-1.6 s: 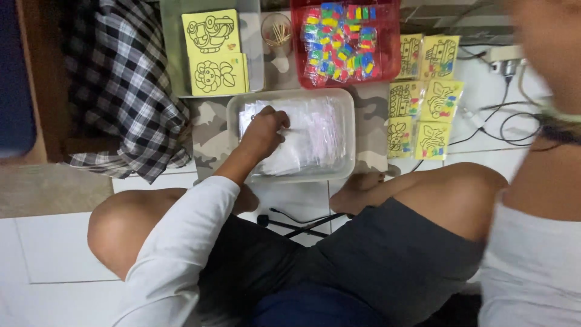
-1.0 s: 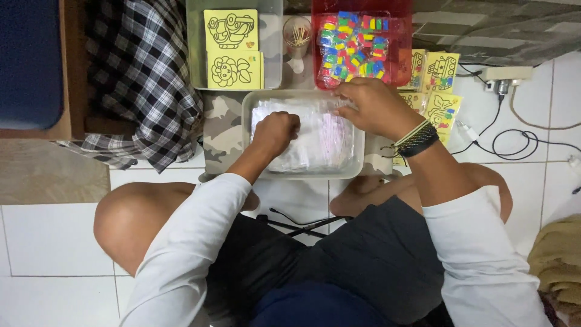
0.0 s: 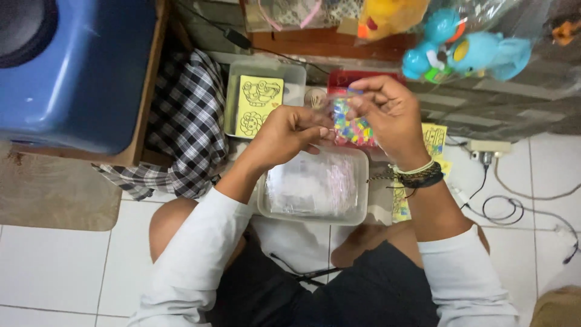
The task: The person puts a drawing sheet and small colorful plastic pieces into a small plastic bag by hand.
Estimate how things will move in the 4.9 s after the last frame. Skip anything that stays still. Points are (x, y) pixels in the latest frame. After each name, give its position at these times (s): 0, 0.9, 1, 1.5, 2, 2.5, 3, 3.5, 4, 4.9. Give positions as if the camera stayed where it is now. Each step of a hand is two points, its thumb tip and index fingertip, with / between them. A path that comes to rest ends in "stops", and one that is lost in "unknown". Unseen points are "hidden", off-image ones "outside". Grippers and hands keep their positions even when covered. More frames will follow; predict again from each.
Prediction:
yellow flower drawing sheet: (253, 124) (253, 124) (253, 124) (257, 129) (261, 134) (305, 80) (397, 41) (362, 53) (336, 80) (325, 117)
small clear plastic bag: (334, 114) (252, 70) (249, 73) (229, 75) (227, 75) (254, 75) (319, 101) (324, 105) (322, 102) (329, 110)
left hand: (323, 131)/(329, 125) (253, 82)/(249, 76) (246, 82)/(242, 76) (226, 78)/(221, 67) (224, 74)/(216, 64) (246, 79)/(244, 72) (317, 110)/(318, 105) (322, 115)/(326, 106) (314, 116)/(317, 113) (322, 124)/(326, 113)
right hand: (353, 100)/(355, 86) (307, 96)/(303, 87) (294, 116)/(289, 108) (259, 131)/(271, 114) (263, 112)/(270, 102) (331, 96)/(340, 32) (425, 47)/(458, 37) (389, 60)/(410, 35) (379, 72)/(387, 55) (352, 97)/(352, 94)

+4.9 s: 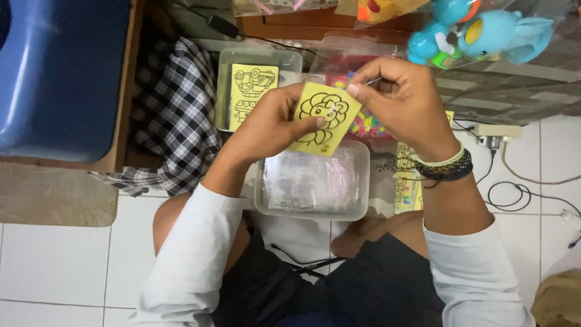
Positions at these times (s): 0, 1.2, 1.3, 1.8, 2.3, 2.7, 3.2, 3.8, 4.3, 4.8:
yellow flower drawing sheet: (324, 117) (281, 94) (280, 93) (322, 101) (322, 110) (322, 116) (304, 99) (186, 68) (140, 65) (172, 60)
small clear plastic bag: (328, 107) (294, 77) (294, 75) (329, 90) (329, 99) (331, 104) (326, 82) (243, 50) (213, 49) (228, 33)
packet of colorful pieces: hidden (380, 98) (396, 76) (359, 82) (362, 80) (346, 85) (307, 120) (242, 89) (212, 83) (227, 86)
left hand: (320, 123)/(325, 111) (286, 98)/(285, 85) (289, 99)/(286, 92) (309, 110)/(307, 103) (310, 118)/(311, 109) (316, 126)/(316, 116) (307, 100)/(311, 86) (231, 58)/(226, 46) (198, 48)/(197, 40) (219, 56)/(213, 44)
right hand: (353, 93)/(353, 90) (379, 100)/(378, 95) (390, 82)/(390, 78) (364, 105)/(359, 103) (363, 83)/(359, 78) (351, 94)/(346, 79) (383, 45)/(385, 33) (283, 116)/(280, 100) (324, 87)/(321, 79) (322, 82)/(327, 79)

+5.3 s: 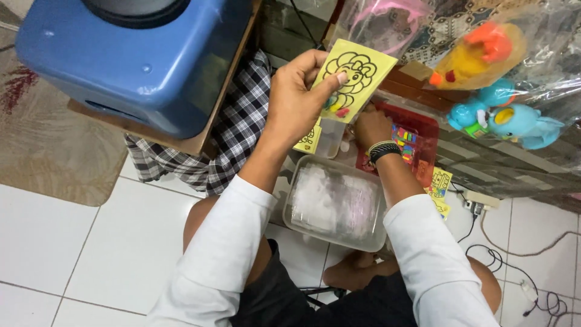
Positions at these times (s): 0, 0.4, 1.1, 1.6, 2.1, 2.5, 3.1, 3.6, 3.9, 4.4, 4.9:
yellow flower drawing sheet: (352, 80) (352, 81) (389, 142) (398, 157) (407, 154) (406, 148) (409, 147) (405, 154) (408, 147) (395, 150) (391, 162)
small clear plastic bag: (359, 65) (359, 67) (400, 131) (416, 149) (416, 145) (416, 137) (418, 137) (411, 145) (414, 137) (405, 139) (399, 149)
packet of colorful pieces: (337, 107) (339, 108) (377, 157) (381, 172) (380, 171) (385, 167) (396, 166) (392, 171) (400, 163) (385, 165) (384, 176)
wooden toothpick: hidden hidden (483, 125) (450, 145) hidden hidden hidden hidden hidden hidden hidden
left hand: (340, 80)/(339, 70) (343, 80)/(341, 71) (394, 139)/(392, 136) (402, 154)/(404, 147) (403, 149)/(404, 143) (407, 144)/(407, 137) (411, 143)/(412, 134) (413, 135)/(416, 134) (409, 121)/(413, 124) (405, 123)/(410, 117) (405, 155)/(425, 137)
right hand: (355, 125)/(359, 120) (374, 125)/(375, 121) (514, 133)/(502, 128) (474, 148)/(458, 144) (454, 136)/(454, 127) (440, 146)/(449, 128) (442, 133)/(446, 128) (433, 140)/(437, 137) (438, 131)/(480, 94) (430, 134)/(420, 137) (434, 142)/(415, 145)

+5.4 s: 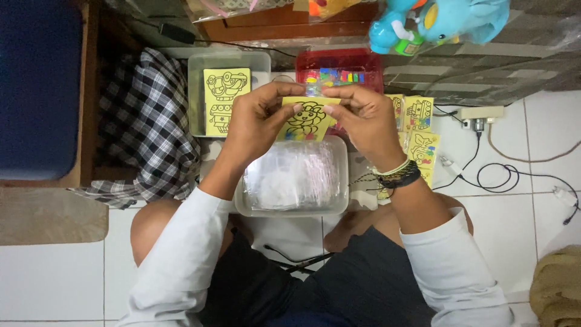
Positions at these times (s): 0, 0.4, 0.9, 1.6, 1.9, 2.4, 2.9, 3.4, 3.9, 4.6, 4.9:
yellow flower drawing sheet: (307, 119) (303, 117) (312, 108) (410, 141) (408, 142) (412, 179) (412, 171) stops
small clear plastic bag: (307, 116) (303, 117) (312, 108) (410, 141) (408, 142) (412, 179) (412, 171) stops
packet of colorful pieces: (301, 136) (312, 136) (326, 135) (411, 153) (407, 154) (414, 184) (408, 185) (408, 185) (408, 185) hidden hidden
small clear plastic bag: hidden hidden hidden hidden hidden hidden (287, 167) (292, 162) (292, 156) (293, 153) (306, 151)
left hand: (300, 108)/(305, 91) (291, 111)/(288, 101) (291, 102)/(290, 97) (268, 166)/(271, 140) (266, 162)/(269, 143) (267, 165)/(279, 142) (277, 165)/(280, 161) (281, 161)/(281, 158) (278, 154)/(277, 149) (269, 150)/(271, 142) (295, 157)/(293, 131)
right hand: (324, 109)/(323, 89) (324, 108)/(329, 104) (347, 97)/(346, 86) (428, 138)/(431, 138) (423, 139)/(427, 137) (430, 168)/(436, 161) (434, 93)/(436, 83) (306, 166)/(303, 151) (306, 169)/(309, 156) (319, 139)/(316, 135) (316, 136)/(314, 131)

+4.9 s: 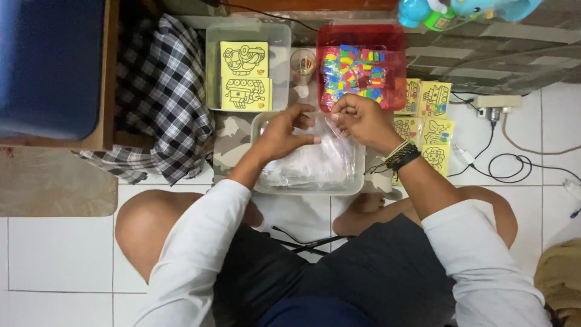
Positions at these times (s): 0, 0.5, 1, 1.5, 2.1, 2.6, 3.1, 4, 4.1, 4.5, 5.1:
small clear plastic bag: (325, 132) (329, 131) (319, 96) (205, 26) (172, 26) (184, 18) (266, 37) (317, 59) (315, 59) (315, 58) (305, 76)
yellow tank drawing sheet: (246, 94) (246, 94) (246, 94) (246, 94) (247, 102) (242, 90) outside outside outside (326, 35) (298, 87)
left hand: (313, 138)/(312, 112) (330, 151)/(328, 102) (319, 128)/(321, 115) (221, 49)/(212, 44) (178, 39)/(169, 31) (194, 41)/(188, 30) (265, 64)/(264, 58) (312, 80)/(321, 57) (309, 80)/(316, 49) (310, 74)/(316, 63) (306, 68)/(308, 54)
right hand: (335, 117)/(334, 111) (334, 122)/(333, 118) (341, 84)/(342, 76) (308, 87)/(302, 78) (260, 100)/(247, 70) (265, 87)/(258, 76) outside (390, 11)/outside (386, 10)/outside (362, 12)/outside (325, 64)/(322, 55)

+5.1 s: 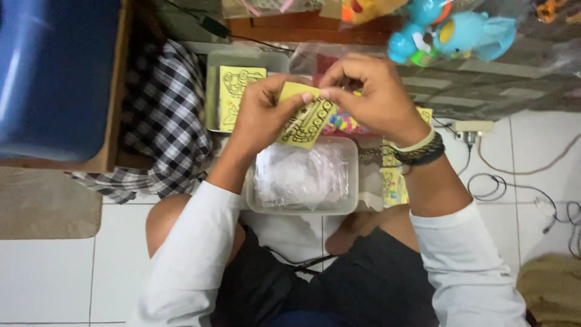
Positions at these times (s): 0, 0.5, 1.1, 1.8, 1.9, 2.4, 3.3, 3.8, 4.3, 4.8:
small clear plastic bag: (309, 104) (295, 79) (290, 77) (291, 74) (292, 77) (303, 81) (328, 98) (328, 99) (319, 99) (324, 101)
yellow tank drawing sheet: (304, 115) (293, 93) (281, 88) (285, 90) (286, 92) (300, 97) (321, 113) (321, 114) (312, 110) (318, 115)
packet of colorful pieces: hidden hidden (359, 117) (358, 117) (356, 117) (400, 60) (359, 63) (359, 56) (347, 76) (337, 81)
left hand: (310, 97)/(312, 85) (287, 89)/(290, 79) (281, 85)/(283, 77) (283, 87)/(282, 74) (284, 88)/(283, 76) (295, 94)/(285, 94) (311, 114)/(306, 111) (311, 115)/(305, 114) (308, 113)/(310, 102) (310, 115)/(312, 100)
right hand: (327, 95)/(325, 87) (364, 88)/(360, 80) (366, 124)/(356, 107) (363, 116)/(357, 109) (362, 117)/(358, 112) (402, 62)/(406, 50) (359, 65)/(368, 56) (368, 60)/(369, 53) (353, 78)/(359, 68) (345, 89)/(345, 69)

